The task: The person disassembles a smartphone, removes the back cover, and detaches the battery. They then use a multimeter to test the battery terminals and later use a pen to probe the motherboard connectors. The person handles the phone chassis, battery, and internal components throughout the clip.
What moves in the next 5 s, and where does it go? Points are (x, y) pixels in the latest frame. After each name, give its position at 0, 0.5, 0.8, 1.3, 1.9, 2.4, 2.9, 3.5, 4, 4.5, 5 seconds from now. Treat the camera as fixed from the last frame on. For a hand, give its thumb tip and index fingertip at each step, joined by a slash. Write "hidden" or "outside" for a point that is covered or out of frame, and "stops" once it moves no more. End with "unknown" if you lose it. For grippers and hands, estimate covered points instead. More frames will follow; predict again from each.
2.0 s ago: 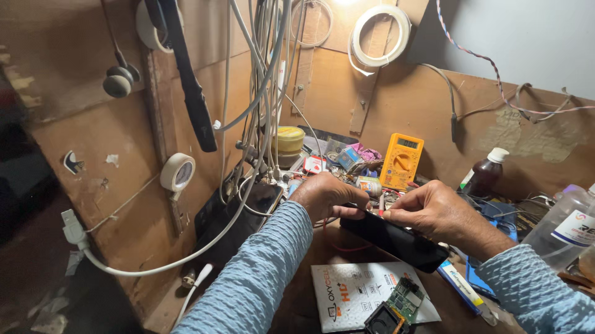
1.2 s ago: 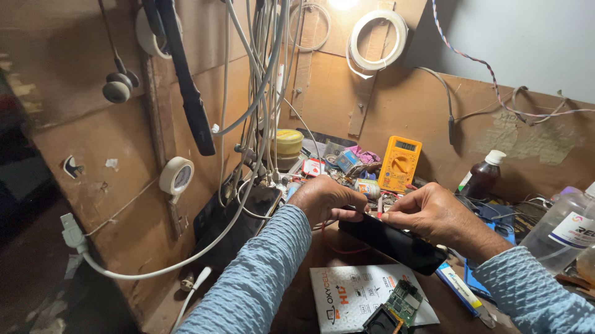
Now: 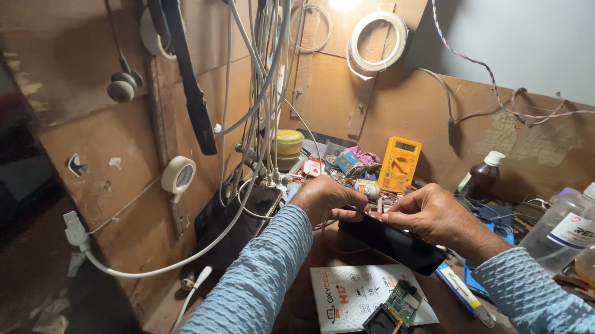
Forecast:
left hand: (365, 207)/(367, 199) (365, 206)/(366, 199) (365, 207)/(365, 201) (365, 207)/(368, 198) (364, 208)/(369, 198) (366, 205)/(371, 197) (364, 205)/(365, 200) (367, 206)/(369, 197) (366, 207)/(372, 197) (358, 220)/(355, 202) (360, 216)/(364, 212)
right hand: (383, 218)/(389, 225) (384, 218)/(388, 223) (385, 219)/(387, 223) (382, 218)/(390, 226) (384, 217)/(389, 224) (384, 217)/(388, 223) (385, 219)/(390, 224) (386, 219)/(389, 224) (383, 217)/(389, 223) (390, 232)/(388, 218) (387, 238)/(384, 221)

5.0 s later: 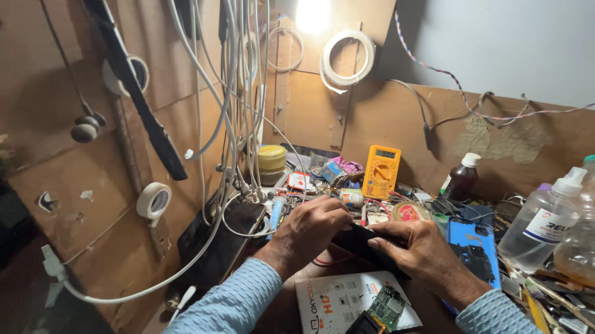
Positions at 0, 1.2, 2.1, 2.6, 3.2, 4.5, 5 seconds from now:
right hand: (373, 245)/(369, 228) (373, 240)/(367, 226) (371, 239)/(366, 222) (375, 231)/(374, 218) (369, 220)/(375, 229) stops

